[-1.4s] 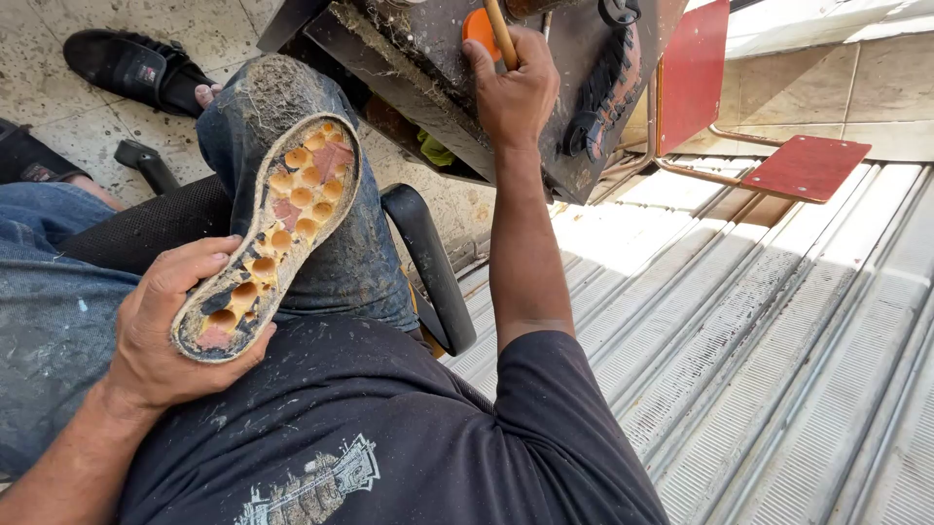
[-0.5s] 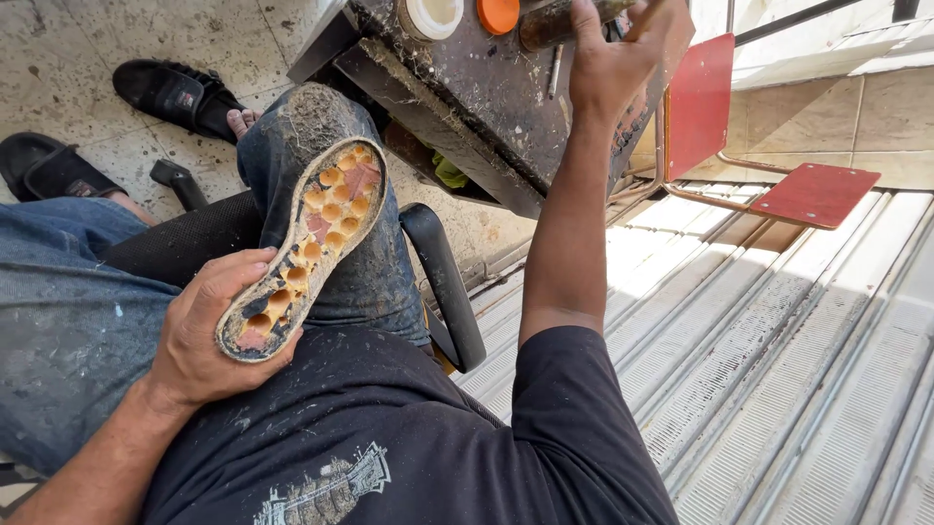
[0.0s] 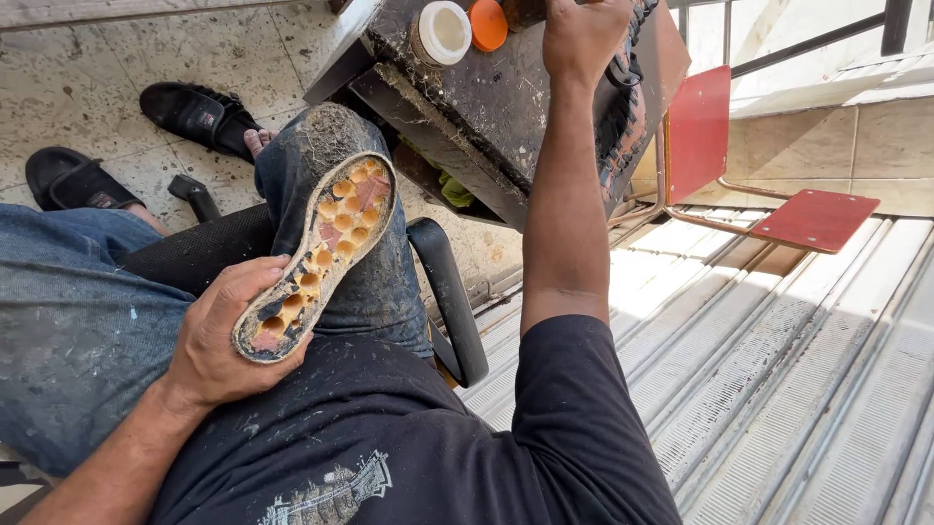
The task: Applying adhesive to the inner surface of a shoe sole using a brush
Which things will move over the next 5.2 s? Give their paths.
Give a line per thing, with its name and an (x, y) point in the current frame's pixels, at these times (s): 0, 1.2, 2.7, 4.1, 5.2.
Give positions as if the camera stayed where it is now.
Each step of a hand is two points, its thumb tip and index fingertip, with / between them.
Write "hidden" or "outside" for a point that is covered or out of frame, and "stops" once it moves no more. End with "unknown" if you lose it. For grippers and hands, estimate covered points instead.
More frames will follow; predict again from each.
shoe sole with honeycomb cavities: (321, 260) (302, 248) (313, 250) (307, 251) (306, 250)
long wooden-handled brush: hidden (620, 141) (577, 110) (506, 220) (478, 264)
left hand: (307, 337)/(278, 273) (286, 305)/(256, 251) (285, 306)/(265, 259) (292, 295)/(266, 262) (279, 314)/(267, 257)
right hand: outside/(590, 14) (588, 118)/(547, 107) (553, 79)/(540, 74) (376, 176)/(387, 172) (341, 218)/(351, 215)

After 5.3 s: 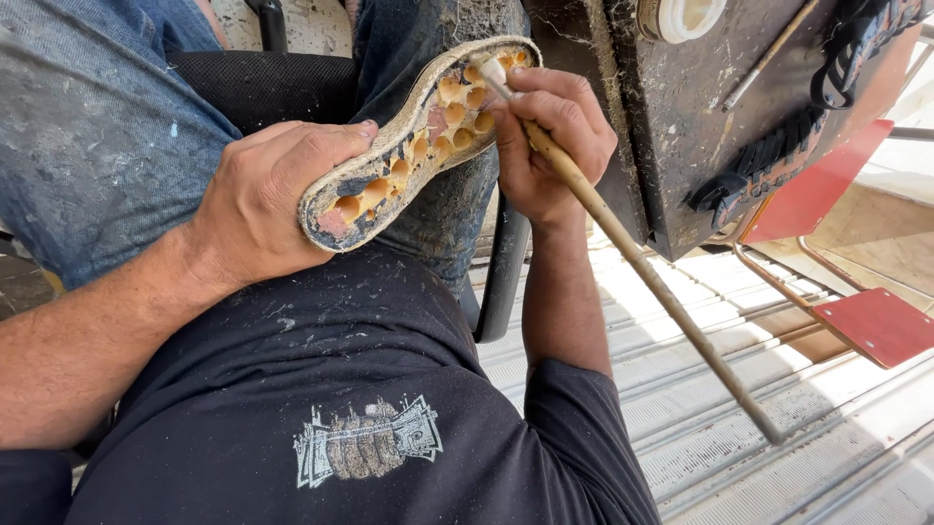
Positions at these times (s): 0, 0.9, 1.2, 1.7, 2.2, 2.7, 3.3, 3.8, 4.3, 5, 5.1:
shoe sole with honeycomb cavities: (417, 146) (417, 146) (418, 144) (416, 145) (416, 145) (418, 146) (416, 143) (417, 144) (420, 147) (440, 141) (440, 144)
long wooden-handled brush: (620, 241) (632, 250) (622, 251) (667, 243) (689, 249) (665, 244) (649, 232) (647, 240) (752, 161) outside (916, 115)
left hand: (361, 219)/(364, 137) (377, 192)/(366, 132) (364, 213)/(366, 132) (373, 203)/(364, 134) (370, 191)/(365, 133) (374, 187)/(367, 136) (372, 200)/(365, 128) (372, 186)/(365, 127) (369, 193)/(365, 132) (394, 202)/(380, 120) (398, 214)/(373, 118)
right hand: (500, 105)/(510, 107) (505, 96)/(518, 99) (469, 129)/(478, 130) (537, 89)/(549, 99) (551, 87)/(564, 101) (559, 88)/(573, 98) (512, 88)/(526, 95) (518, 90)/(530, 99) (520, 129)/(542, 132) (756, 16)/(770, 24) (775, 25)/(799, 33)

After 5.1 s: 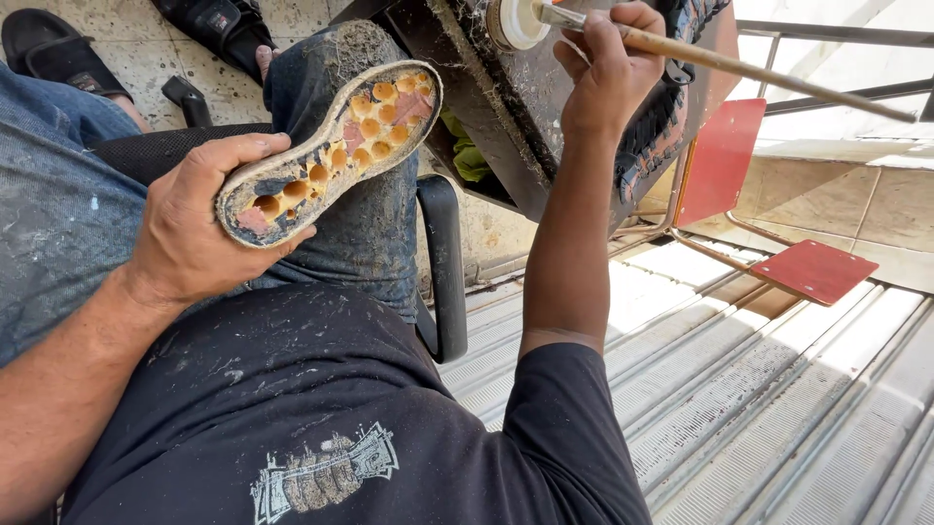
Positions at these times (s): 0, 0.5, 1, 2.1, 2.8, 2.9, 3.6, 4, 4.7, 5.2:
long wooden-handled brush: (722, 63) (632, 103) (555, 161) (549, 212) (504, 270) (526, 237) (532, 222) (537, 217) (537, 215) (521, 250)
left hand: (313, 229)/(265, 142) (312, 211)/(276, 151) (314, 208)/(288, 150) (316, 209)/(285, 148) (317, 207)/(281, 150) (314, 205)/(282, 151) (304, 215)/(284, 147) (281, 219)/(286, 149) (285, 215)/(286, 147) (290, 210)/(283, 150)
right hand: (597, 20)/(617, 22) (622, 37)/(610, 37) (394, 144)/(410, 129) (376, 147)/(390, 147) (350, 195)/(367, 192) (364, 177)/(382, 178) (419, 114)/(433, 115) (418, 112)/(433, 118) (367, 164)/(385, 168) (349, 190)/(361, 188)

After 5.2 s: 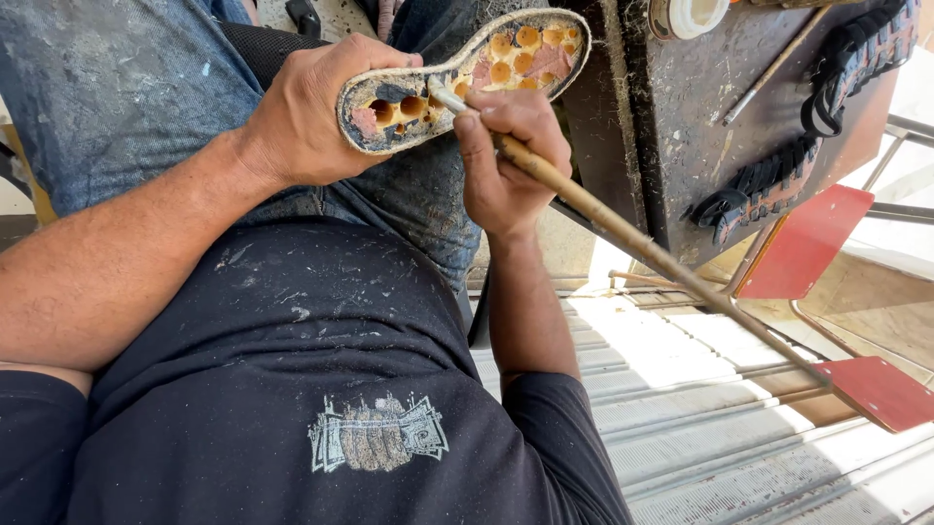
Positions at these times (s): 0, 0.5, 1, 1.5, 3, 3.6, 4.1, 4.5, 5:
shoe sole with honeycomb cavities: (461, 83) (464, 88) (464, 98) (484, 97) (490, 89) stops
long wooden-handled brush: (628, 236) (696, 192) (788, 176) outside (623, 227) (655, 212) (571, 305) (593, 301) (652, 263)
left hand: (400, 117)/(409, 59) (404, 126)/(412, 58) (416, 143)/(412, 69) (425, 143)/(432, 68) (429, 133)/(435, 74) (433, 129)/(433, 71) (441, 131)/(434, 74) stops
right hand: (466, 116)/(479, 118) (508, 89)/(520, 96) (584, 85)/(605, 93) (734, 20)/(747, 24) (485, 133)/(513, 137) (528, 93)/(547, 99) (433, 150)/(456, 158) (440, 144)/(460, 151) (495, 116)/(509, 131)

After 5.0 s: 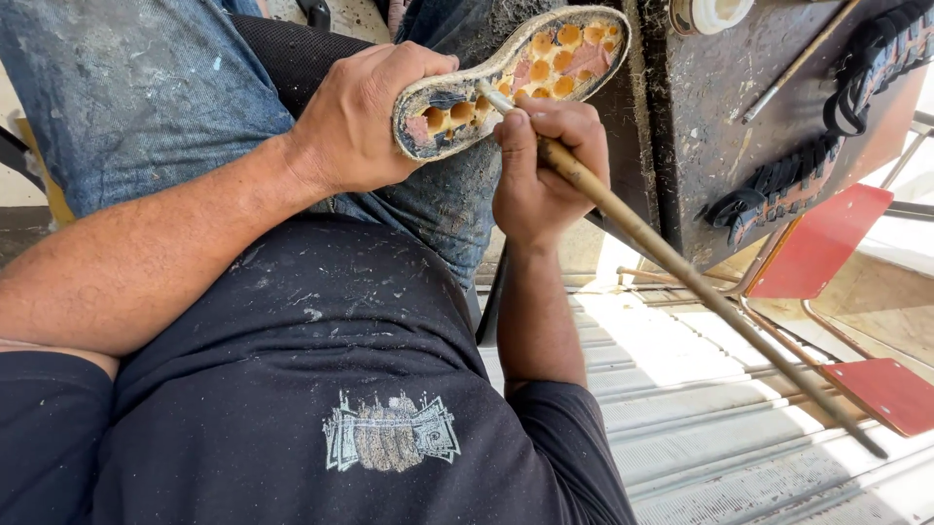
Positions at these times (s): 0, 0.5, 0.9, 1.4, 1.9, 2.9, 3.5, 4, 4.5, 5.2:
long wooden-handled brush: (674, 262) (684, 216) (715, 185) (691, 237) (654, 230) (731, 185) outside (909, 108) (753, 155) (723, 237)
left hand: (459, 128)/(451, 68) (441, 123)/(446, 62) (425, 124)/(448, 60) (460, 125)/(452, 65) (455, 126)/(452, 67) (457, 125)/(450, 69) (453, 113)/(446, 38) (438, 114)/(434, 24) (467, 106)/(447, 40) (459, 88)/(442, 50)
right hand: (516, 111)/(530, 126) (546, 75)/(553, 90) (570, 59)/(583, 69) (529, 105)/(543, 117) (465, 132)/(496, 132) (569, 85)/(580, 92) (767, 20)/(789, 11) (807, 27)/(838, 25) (772, 103)/(716, 89) (525, 86)/(546, 96)

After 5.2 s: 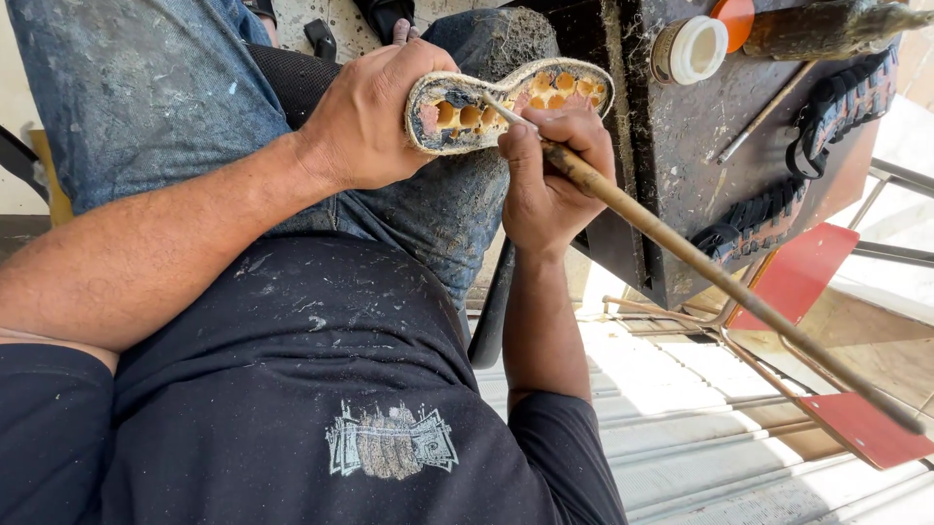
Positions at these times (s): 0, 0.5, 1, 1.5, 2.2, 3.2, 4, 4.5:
shoe sole with honeycomb cavities: (508, 108) (506, 102) (504, 97) (507, 107) (487, 100) (341, 222) (377, 180) (384, 152)
long wooden-handled brush: (698, 262) (674, 239) (665, 240) (693, 267) (671, 223) outside outside outside
left hand: (460, 120)/(446, 86) (474, 124)/(448, 90) (469, 123)/(444, 92) (467, 122)/(446, 89) (470, 114)/(447, 84) (262, 162)/(393, 126) (336, 85)/(447, 30) (347, 61)/(457, 6)
right hand: (521, 121)/(540, 131) (473, 128)/(501, 131) (464, 137)/(481, 151) (508, 125)/(528, 136) (466, 126)/(486, 130) (450, 30)/(505, 45) outside outside

